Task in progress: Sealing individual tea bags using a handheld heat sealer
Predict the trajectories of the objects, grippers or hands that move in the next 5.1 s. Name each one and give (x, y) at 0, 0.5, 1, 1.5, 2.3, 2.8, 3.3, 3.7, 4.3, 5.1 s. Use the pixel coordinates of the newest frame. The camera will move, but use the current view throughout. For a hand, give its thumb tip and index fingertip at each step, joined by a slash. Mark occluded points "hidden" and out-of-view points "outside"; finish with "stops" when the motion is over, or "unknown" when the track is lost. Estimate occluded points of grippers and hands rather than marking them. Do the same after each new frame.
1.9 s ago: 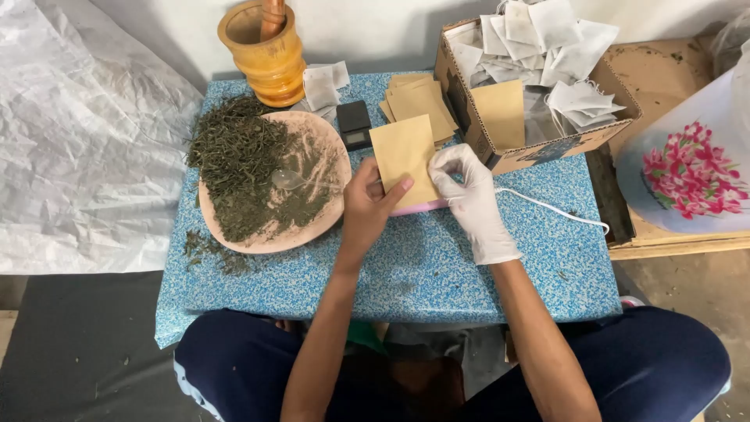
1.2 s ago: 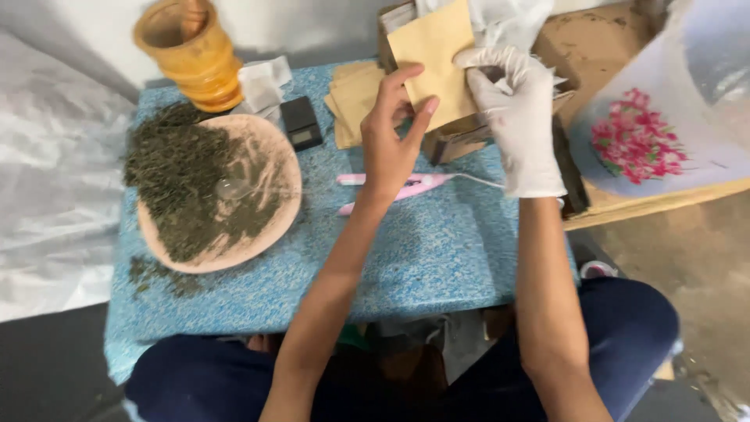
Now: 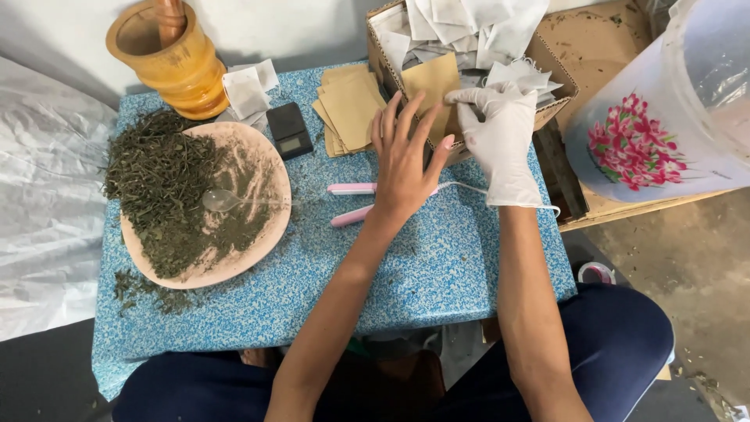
brown paper pouch: (432, 89) (441, 107) (436, 111) stops
white tea bag with string: (519, 76) (519, 76) (516, 82) (511, 73) (528, 75) (457, 113) (393, 152) (385, 154) (371, 165) (363, 164)
left hand: (450, 139)/(441, 107) (453, 142)/(439, 107) (489, 101)/(491, 71) (494, 96)/(507, 75) (517, 71)/(535, 65) (441, 93)/(471, 70) (399, 150)/(391, 118) (377, 149)/(367, 141) (372, 171)/(359, 171) (377, 191)/(358, 184)
right hand: (463, 105)/(449, 97) (541, 92)/(535, 59) (551, 105)/(546, 64) (538, 85)/(530, 69) (539, 82)/(534, 65) (471, 100)/(454, 97) (412, 135)/(405, 137) (398, 145)/(394, 145) (384, 145)/(384, 154) (363, 168)/(368, 181)

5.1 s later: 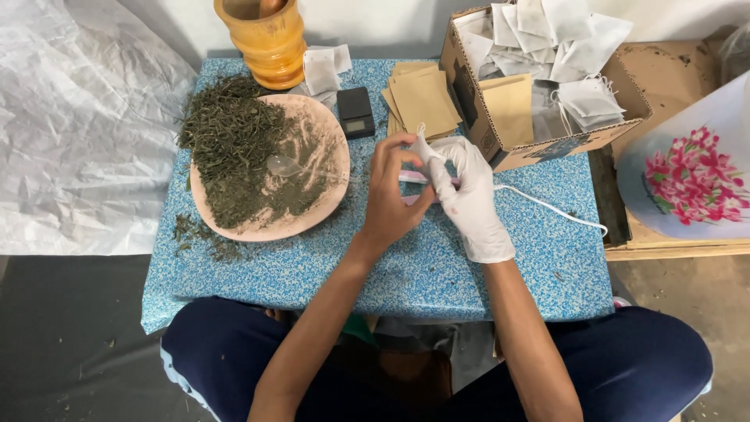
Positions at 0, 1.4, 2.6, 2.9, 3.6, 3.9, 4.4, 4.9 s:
left hand: (435, 180)/(419, 170) (375, 153)/(374, 167) (397, 155)/(402, 158) (392, 155)/(402, 159) (422, 162)/(418, 150) (422, 162)/(421, 165) (408, 157)/(409, 161) (405, 155)/(403, 160)
right hand: (429, 155)/(431, 168) (459, 148)/(450, 164) (454, 147)/(451, 152) (452, 146)/(450, 152) (442, 149)/(439, 156) (452, 146)/(445, 149) (427, 174)/(434, 150) (413, 211)/(425, 177)

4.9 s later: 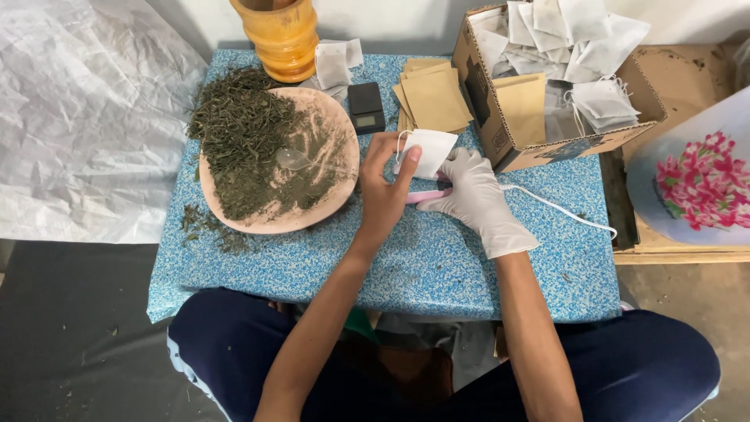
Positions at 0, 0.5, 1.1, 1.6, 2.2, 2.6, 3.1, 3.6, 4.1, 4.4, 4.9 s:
white tea bag with string: (428, 154) (403, 140) (402, 141) (416, 147) (432, 162) (432, 164) (434, 167) (433, 167) (416, 172) (420, 174) (424, 175)
pink handheld heat sealer: (434, 189) (444, 151) (453, 146) (451, 145) (452, 153) (453, 155) (454, 156) (454, 157) (448, 165) (444, 166) (436, 165)
left hand: (418, 150)/(416, 156) (396, 143)/(399, 148) (392, 139)/(399, 150) (410, 146)/(412, 160) (429, 158)/(428, 164) (429, 159)/(427, 166) (430, 160)/(428, 168) (430, 160)/(426, 167) (428, 167)/(433, 145) (430, 165)/(435, 157) (429, 164)/(437, 157)
right hand: (422, 208)/(435, 174) (423, 172)/(446, 134) (437, 162)/(454, 144) (436, 162)/(458, 147) (443, 160)/(467, 169) (436, 166)/(466, 167) (434, 168)/(467, 168) (431, 169)/(465, 168) (422, 176)/(462, 177) (422, 174)/(457, 178) (441, 167)/(462, 181)

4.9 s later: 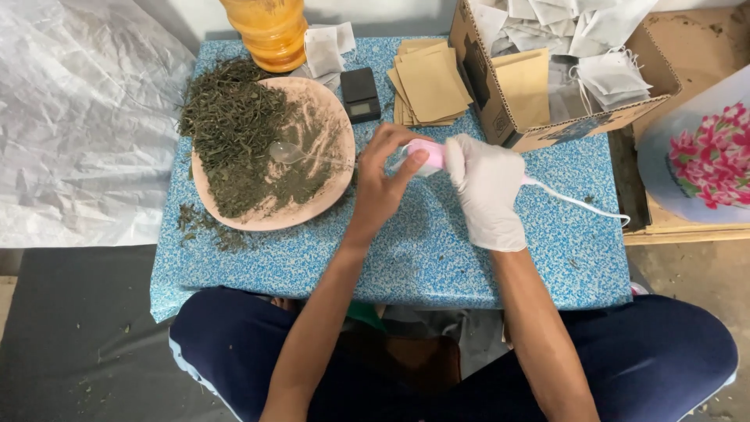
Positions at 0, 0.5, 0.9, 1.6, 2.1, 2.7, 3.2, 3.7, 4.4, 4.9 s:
left hand: (425, 153)/(434, 144) (414, 156)/(422, 151) (423, 152)/(426, 157) (421, 148)/(417, 156) stops
right hand: (440, 155)/(463, 168) (459, 152)/(471, 161) (462, 149)/(472, 158) (464, 150)/(474, 157) (460, 149)/(473, 160) (467, 139)/(462, 134) stops

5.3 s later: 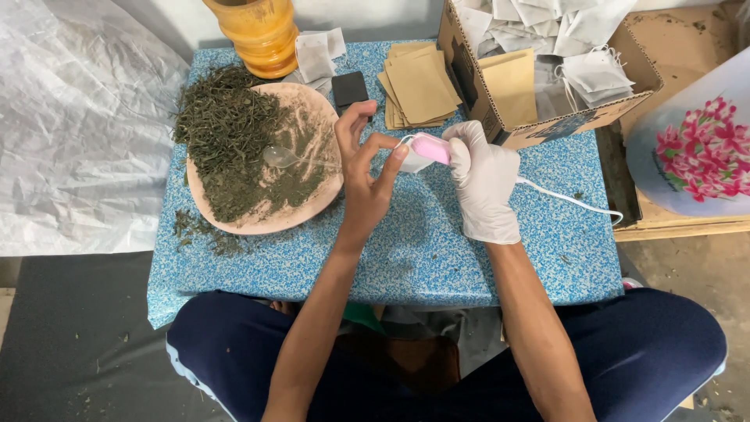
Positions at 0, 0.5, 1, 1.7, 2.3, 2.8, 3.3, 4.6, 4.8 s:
white tea bag with string: (415, 155) (413, 155) (410, 152) (401, 163) (400, 165) (399, 164) (396, 161) stops
pink handheld heat sealer: (435, 148) (435, 149) (435, 148) (422, 155) (421, 157) (423, 157) (425, 158) (432, 154) (434, 154)
left hand: (407, 148)/(402, 155) (404, 147)/(399, 155) (397, 145)/(395, 155) (399, 144)/(400, 148) (394, 142)/(393, 152) (394, 141)/(391, 151) (391, 140)/(388, 150) (383, 137)/(377, 151) (382, 138)/(375, 151)
right hand: (451, 137)/(453, 141) (451, 136)/(455, 142) (449, 138)/(454, 144) (435, 144)/(447, 154) (434, 145)/(449, 160) (438, 146)/(453, 168) (440, 147)/(451, 169) (449, 145)/(457, 168) (449, 147)/(458, 167)

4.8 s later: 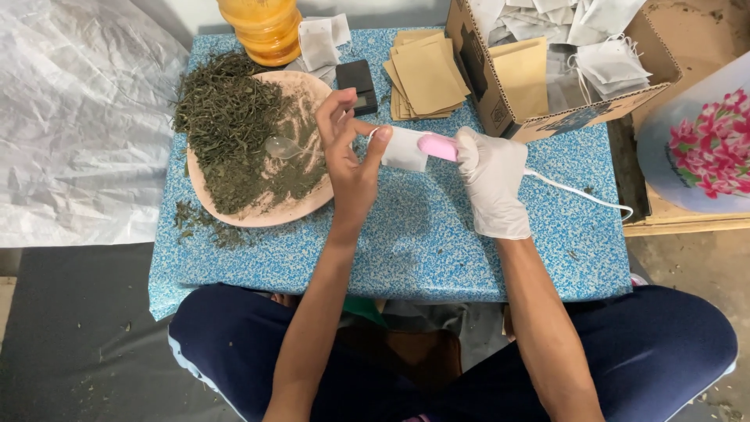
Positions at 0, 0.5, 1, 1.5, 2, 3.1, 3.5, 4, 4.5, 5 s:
white tea bag with string: (405, 150) (406, 148) (366, 123) (400, 152) (406, 145) (419, 152) stops
pink handheld heat sealer: (441, 147) (442, 146) (474, 133) (439, 140) (443, 141) (433, 143) stops
left hand: (389, 129)/(381, 142) (387, 128)/(381, 142) (350, 117)/(357, 132) (391, 131)/(391, 138) (401, 136)/(400, 134) (412, 143)/(406, 151) (409, 141)/(408, 150) (409, 142)/(410, 149) (407, 142)/(404, 150) (407, 140)/(403, 150)
right hand: (456, 139)/(465, 159) (459, 136)/(466, 158) (493, 123)/(480, 148) (460, 136)/(463, 151) (463, 131)/(468, 155) (450, 132)/(464, 154) (454, 132)/(464, 155) (455, 132)/(466, 160) stops

